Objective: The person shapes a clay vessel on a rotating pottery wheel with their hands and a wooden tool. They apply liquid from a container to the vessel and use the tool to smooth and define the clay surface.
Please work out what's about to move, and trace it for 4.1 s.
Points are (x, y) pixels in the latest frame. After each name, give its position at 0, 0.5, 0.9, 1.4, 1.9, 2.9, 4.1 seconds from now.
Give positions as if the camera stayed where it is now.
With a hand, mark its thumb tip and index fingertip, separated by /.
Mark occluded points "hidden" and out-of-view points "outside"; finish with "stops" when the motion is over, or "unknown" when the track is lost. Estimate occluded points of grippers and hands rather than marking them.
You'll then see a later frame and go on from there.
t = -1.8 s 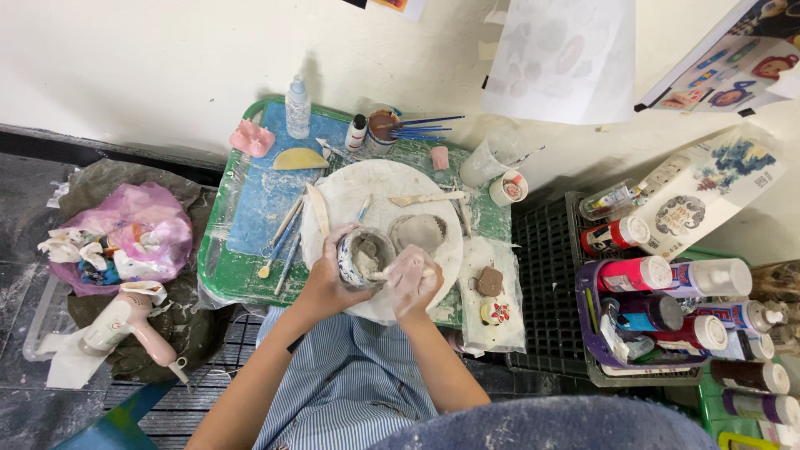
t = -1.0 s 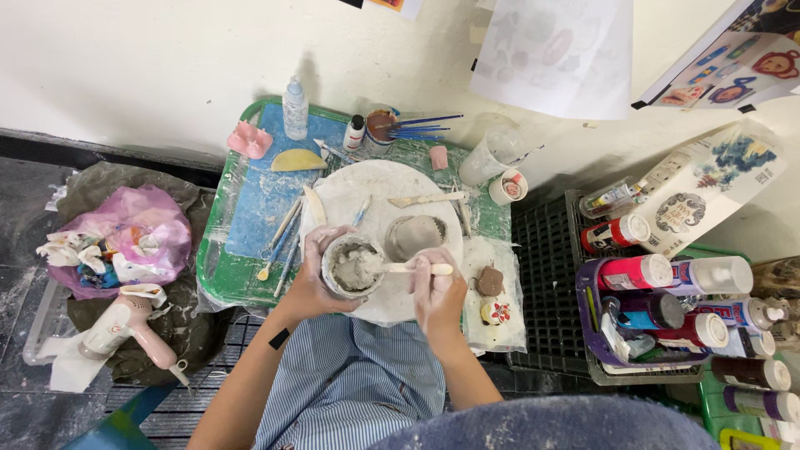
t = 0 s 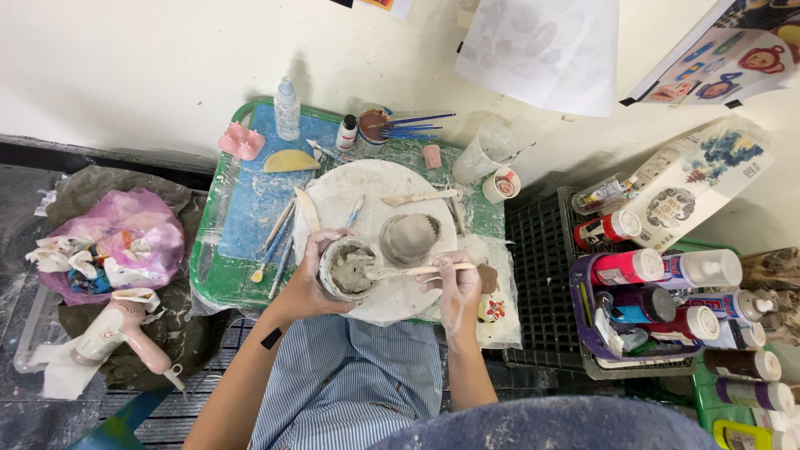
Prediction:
clay-coated wooden spatula: (419, 270) (407, 261) (432, 263) (407, 261) (438, 259) (419, 259) (401, 266)
left hand: (357, 305)/(341, 235) (358, 306)/(342, 230) (356, 306)/(341, 231) (355, 306)/(340, 232) (354, 307)/(339, 232) (350, 304)/(337, 230) (345, 295)/(332, 223)
right hand: (444, 257)/(437, 261) (432, 255)/(429, 253) (458, 261)/(457, 255) (435, 262)/(431, 257) (465, 264)/(467, 257) (443, 270)/(445, 265) (436, 283)/(434, 282)

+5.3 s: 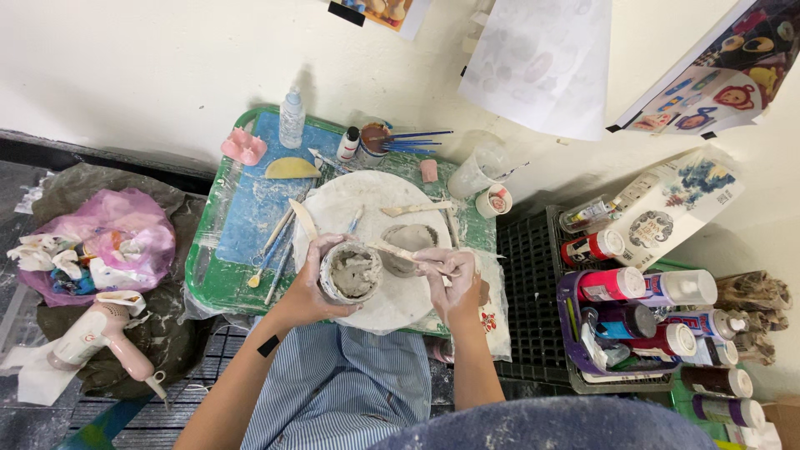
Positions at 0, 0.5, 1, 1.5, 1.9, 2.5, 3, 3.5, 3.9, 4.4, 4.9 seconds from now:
tub of clay slip: (350, 273) (345, 269) (346, 267) (343, 264) (338, 260) (343, 262) (353, 270) (354, 267) (341, 260) (321, 244) (334, 262)
clay-coated wooden spatula: (409, 256) (413, 276) (415, 266) (436, 285) (417, 302) (423, 277) (396, 270) (397, 277) (401, 281) (388, 305) (408, 261)
left hand: (359, 308)/(341, 238) (361, 303)/(331, 237) (366, 297)/(327, 239) (366, 292)/(320, 241) (366, 281)/(310, 246) (368, 284)/(319, 247) (373, 288)/(337, 255) (372, 289)/(336, 255) (367, 286)/(313, 240) (349, 272)/(288, 224) (355, 292)/(310, 235)
right hand: (426, 261)/(447, 261) (434, 292)/(455, 295) (433, 274)/(453, 279) (459, 287)/(474, 293) (413, 299)/(424, 306) (449, 276)/(461, 277) (414, 281)/(417, 274) (421, 288)/(421, 277) (429, 295)/(428, 286) (393, 341)/(398, 332) (437, 272)/(434, 269)

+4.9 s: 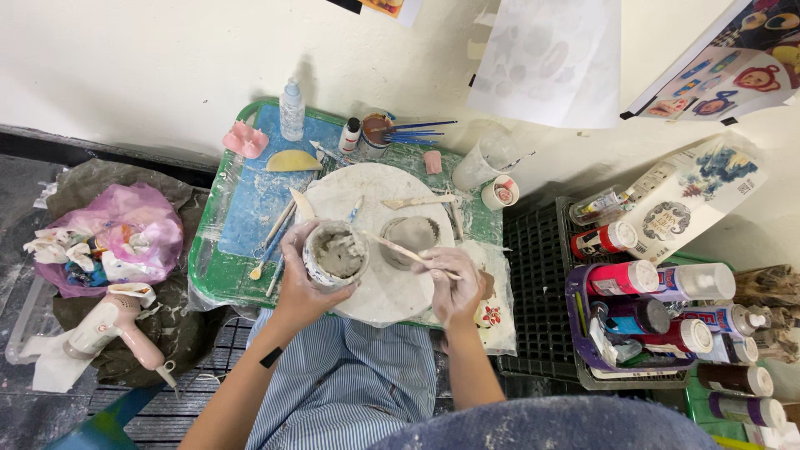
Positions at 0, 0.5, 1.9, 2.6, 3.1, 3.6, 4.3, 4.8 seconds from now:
tub of clay slip: (335, 254) (336, 256) (344, 272) (339, 277) (324, 276) (329, 269) (265, 253) (247, 216)
clay-coated wooden spatula: (409, 254) (398, 265) (389, 256) (406, 276) (394, 273) (393, 267) (317, 261) (282, 212)
left hand: (356, 285)/(311, 227) (358, 288)/(313, 227) (359, 307)/(322, 242) (357, 309)/(318, 246) (346, 307)/(303, 243) (344, 307)/(306, 235) (294, 280)/(235, 229) (280, 232)/(212, 194)
right hand: (437, 264)/(435, 262) (430, 278)/(427, 279) (404, 248)/(391, 256) (437, 265)/(422, 269) (428, 270)/(414, 272) (426, 278)/(419, 276) (358, 309)/(363, 281) (409, 283)/(454, 245)

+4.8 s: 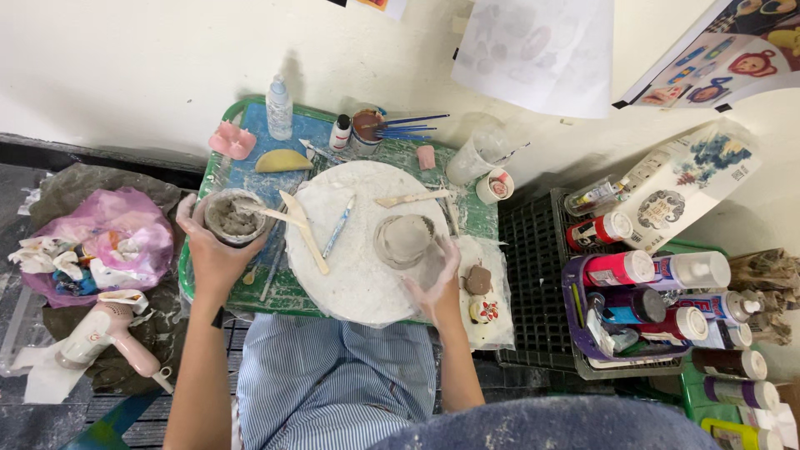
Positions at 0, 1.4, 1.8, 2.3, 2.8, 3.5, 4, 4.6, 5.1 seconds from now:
round white pottery wheel: (368, 241) (363, 243) (367, 241) (374, 241) (387, 251) (382, 262) (379, 253) (377, 256) (378, 262)
gray shark-shaped clay vessel: (404, 240) (403, 236) (401, 246) (404, 260) (414, 272) (394, 279) (387, 270) (382, 273) (382, 278)
wooden modeling tool with angled blade: (412, 198) (399, 193) (421, 210) (439, 240) (457, 264) (436, 276) (431, 269) (427, 277) (428, 283)
curved wooden clay knife: (305, 233) (303, 252) (311, 209) (344, 203) (387, 232) (408, 235) (405, 216) (407, 216) (409, 229)
blue-handled needle tool: (339, 226) (336, 234) (353, 209) (367, 210) (394, 228) (403, 236) (402, 223) (402, 224) (403, 232)
left hand: (269, 233)/(195, 197) (393, 286)/(366, 244) (368, 270)/(352, 230) (401, 294)/(378, 242) (406, 301)/(382, 251) (369, 319)/(348, 282) (388, 300)/(352, 248) (360, 316)/(338, 275) (378, 345)/(373, 320)
right hand: (403, 278)/(448, 238) (395, 244)/(448, 206) (446, 259)/(460, 238) (442, 288)/(442, 272) (448, 316)/(442, 300) (409, 324)/(422, 298) (410, 301)/(412, 293) (418, 311)/(419, 297) (419, 318)/(420, 307)

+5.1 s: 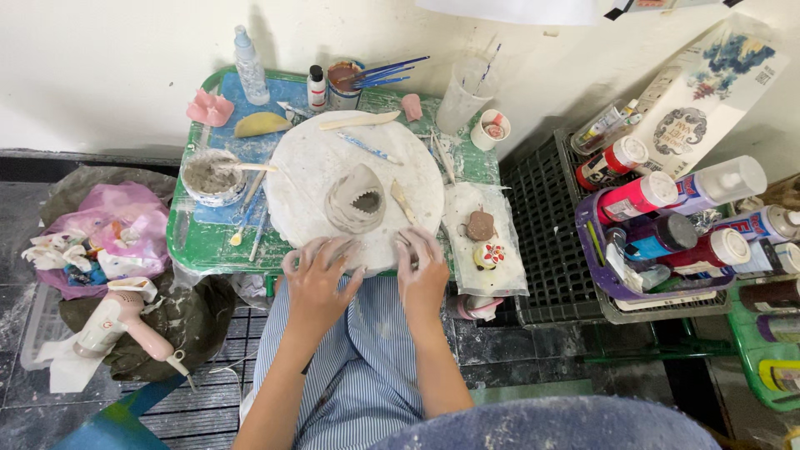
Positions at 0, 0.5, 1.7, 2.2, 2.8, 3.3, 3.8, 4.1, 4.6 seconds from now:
gray shark-shaped clay vessel: (355, 200) (352, 199) (352, 199) (352, 199) (345, 198) (347, 182) (338, 181) stops
wooden modeling tool with angled blade: (405, 205) (407, 206) (376, 274) (387, 266) (411, 241) (384, 225) (385, 244) (379, 242) (340, 241)
curved wooden clay knife: (359, 120) (377, 126) (377, 126) (377, 126) (376, 126) (428, 151) (420, 148) stops
blue-handled needle tool: (369, 148) (378, 152) (378, 152) (378, 152) (375, 152) (405, 164) (398, 166) stops
left hand: (362, 272)/(354, 248) (356, 273)/(351, 250) (357, 292)/(361, 277) (346, 282)/(362, 278) (386, 260)/(389, 257) (355, 248)/(363, 243) (368, 268)/(372, 255) (365, 268)/(371, 258) (329, 268)/(338, 259)
right hand: (402, 245)/(403, 235) (398, 241)/(396, 232) (384, 270)/(380, 269) (391, 268)/(382, 260) (414, 236)/(413, 245) (398, 237)/(392, 225) (397, 228)/(392, 228) (396, 213)/(390, 220) (429, 209)/(423, 211)

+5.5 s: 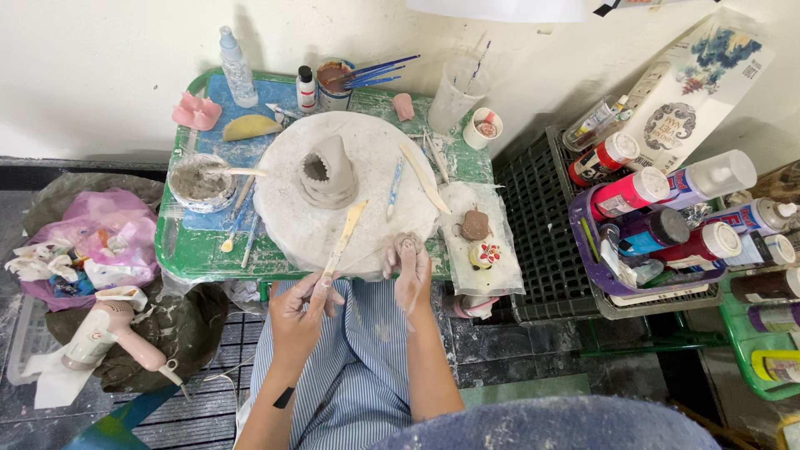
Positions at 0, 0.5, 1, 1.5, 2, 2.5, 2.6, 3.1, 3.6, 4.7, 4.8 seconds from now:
gray shark-shaped clay vessel: (326, 175) (326, 173) (329, 174) (329, 174) (329, 174) (329, 174) (329, 174) (329, 174) (328, 171) (328, 189) (332, 193)
wooden modeling tool with angled blade: (336, 255) (305, 243) (354, 260) (378, 255) (406, 260) (368, 250) (355, 245) (368, 257) (375, 260) (269, 241) (270, 239)
curved wooden clay knife: (425, 180) (423, 175) (427, 192) (427, 192) (427, 192) (427, 192) (427, 192) (427, 192) (427, 189) (409, 153) (398, 141)
blue-handled needle tool: (395, 188) (394, 185) (395, 194) (395, 194) (395, 194) (395, 194) (395, 194) (395, 194) (396, 190) (389, 175) (384, 164)
left hand: (328, 281)/(336, 271) (297, 276)/(303, 265) (341, 290)/(352, 286) (358, 289)/(366, 308) (387, 293)/(396, 310) (363, 289)/(375, 296) (347, 286)/(363, 294) (364, 298)/(371, 308) (365, 297)/(381, 305) (266, 280)/(282, 270) (268, 278)/(285, 270)
right hand: (408, 242)/(397, 254) (409, 242)/(393, 237) (379, 267)/(366, 263) (377, 270)/(362, 276) (417, 260)/(396, 262) (396, 246)/(373, 240) (392, 251)/(370, 234) (380, 261)/(384, 252) (411, 240)/(412, 232) (458, 234)/(441, 239) (455, 239)/(437, 234)

